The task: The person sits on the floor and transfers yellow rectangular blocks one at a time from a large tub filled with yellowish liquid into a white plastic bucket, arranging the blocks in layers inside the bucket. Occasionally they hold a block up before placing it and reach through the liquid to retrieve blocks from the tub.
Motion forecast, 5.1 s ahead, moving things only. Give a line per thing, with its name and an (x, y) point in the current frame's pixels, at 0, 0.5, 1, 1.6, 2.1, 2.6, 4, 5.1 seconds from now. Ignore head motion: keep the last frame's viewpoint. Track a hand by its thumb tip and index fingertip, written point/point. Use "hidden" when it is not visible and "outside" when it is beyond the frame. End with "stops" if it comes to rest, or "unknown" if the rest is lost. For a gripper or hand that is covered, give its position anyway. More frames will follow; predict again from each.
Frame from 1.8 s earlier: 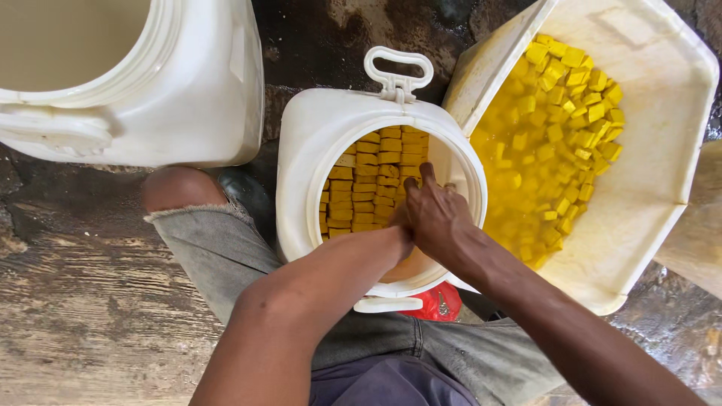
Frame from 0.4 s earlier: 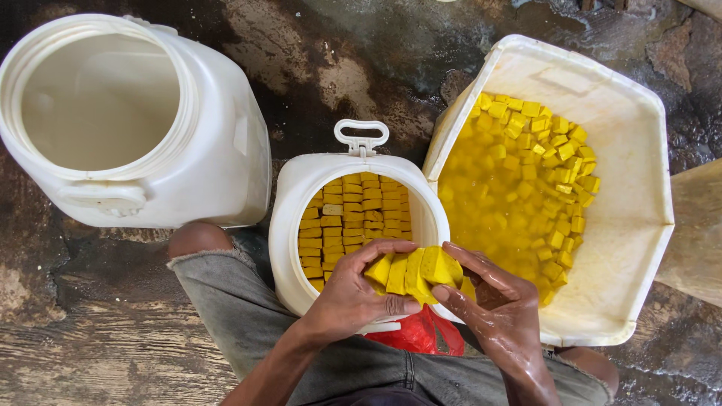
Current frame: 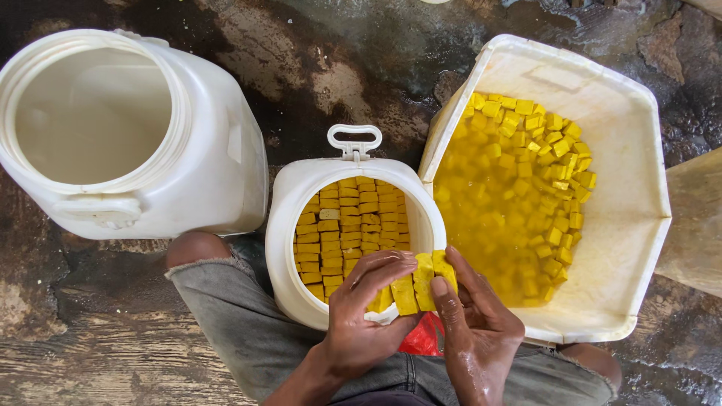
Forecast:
bunch of yellow blocks: (415, 284) (416, 277) (450, 273) (441, 244) hidden hidden hidden hidden
left hand: (425, 310)/(411, 264) (417, 313)/(402, 250) (382, 317)/(389, 235) (377, 262)/(392, 241) (393, 304)/(405, 291) (396, 307)/(410, 287) (397, 322)/(423, 282) (241, 305)/(254, 299)
right hand: (440, 284)/(454, 253) (421, 284)/(442, 242) (429, 297)/(464, 238) (426, 269)/(433, 210) (401, 271)/(400, 247) (405, 270)/(408, 258) (373, 251)/(375, 250) (421, 210)/(430, 200)

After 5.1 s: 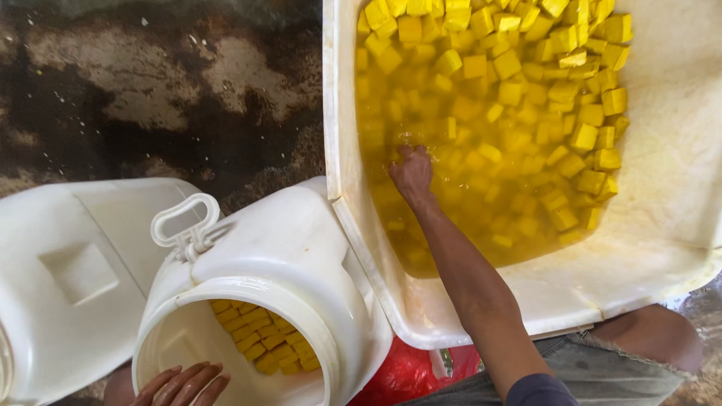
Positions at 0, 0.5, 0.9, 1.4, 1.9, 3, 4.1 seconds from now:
bunch of yellow blocks: hidden hidden hidden (410, 181) (435, 159) (422, 200) (345, 346)
left hand: (209, 383)/(221, 370) (213, 386)/(222, 378) (205, 389)/(218, 379) (206, 396)/(222, 385) (207, 399)/(219, 386) (280, 334)/(279, 295) (278, 335)/(312, 267)
right hand: (391, 160)/(398, 142) (404, 167)/(408, 147) (387, 192)/(395, 163) (403, 184)/(421, 160) (406, 185)/(431, 150) (411, 202)/(428, 172) (321, 392)/(323, 339)

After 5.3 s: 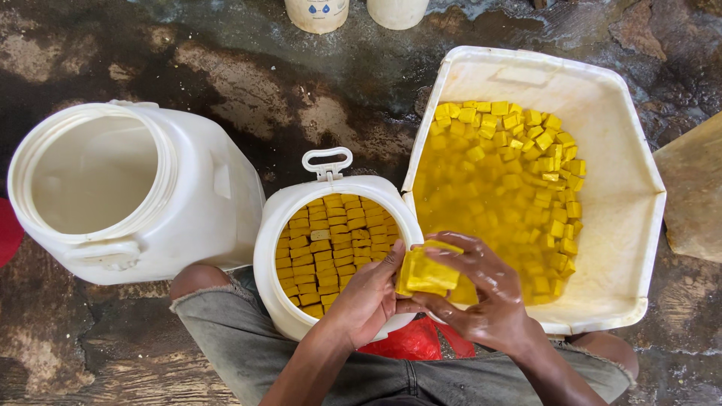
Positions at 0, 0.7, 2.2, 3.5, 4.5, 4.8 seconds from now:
bunch of yellow blocks: (430, 272) (430, 278) (389, 279) (393, 262) (378, 217) (381, 192)
left hand: (395, 241)/(431, 259) (386, 251)/(426, 261) (397, 281)/(388, 249) (355, 270)/(370, 246) (386, 221)/(401, 209) (379, 208)/(392, 191)
right hand: (420, 300)/(433, 250) (415, 305)/(436, 255) (407, 303)/(417, 258) (380, 300)/(406, 233) (379, 248)/(367, 211) (383, 225)/(376, 196)

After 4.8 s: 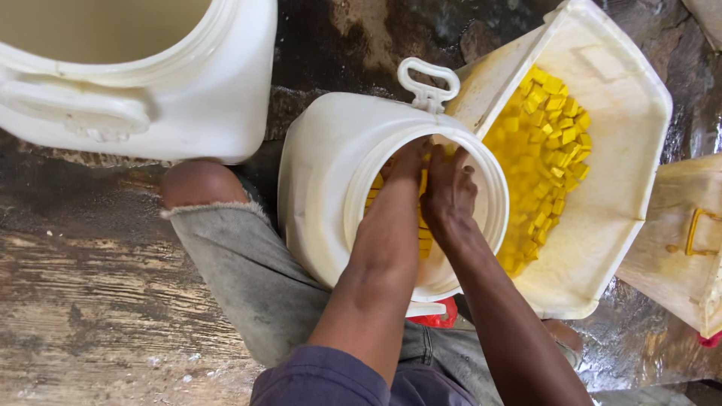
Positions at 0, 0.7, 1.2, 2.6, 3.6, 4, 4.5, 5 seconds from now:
left hand: (419, 159)/(436, 144) (416, 187)/(431, 167) (411, 188)/(425, 164) (413, 177)/(425, 149) (429, 197)/(434, 176) (399, 208)/(411, 196) (391, 228)/(403, 218) (412, 264)/(420, 254)
right hand: (430, 185)/(436, 150) (420, 157)/(429, 151) (417, 152)/(428, 127) (440, 268)/(437, 256) (441, 280)/(442, 269) (443, 222)/(444, 200) (419, 240)/(421, 223) (438, 224)/(439, 221)

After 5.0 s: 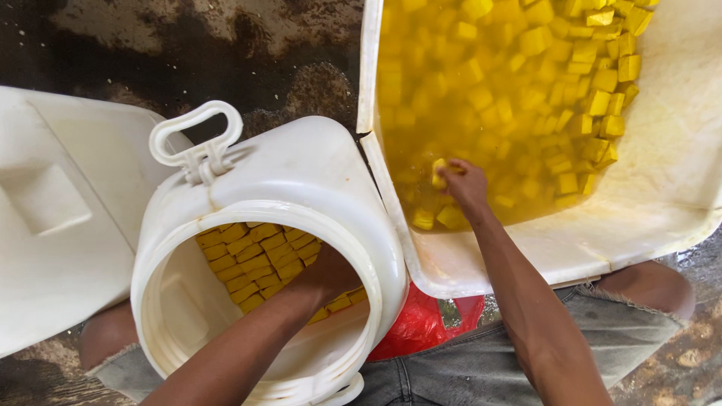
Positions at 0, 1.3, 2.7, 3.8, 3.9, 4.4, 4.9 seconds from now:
bunch of yellow blocks: (440, 173) (412, 175) (413, 115) (395, 307) (347, 281) (304, 309) (289, 302)
left hand: (384, 257)/(397, 237) (390, 285)/(396, 260) (286, 330)/(272, 311) (290, 288)/(359, 229) (261, 254)/(328, 206) (212, 283)/(303, 230) (174, 283)/(277, 225)
right hand: (436, 169)/(443, 160) (399, 188)/(411, 165) (398, 99)/(430, 102) (365, 367)/(423, 294) (348, 342)/(361, 272) (297, 358)/(270, 313) (279, 359)/(263, 305)

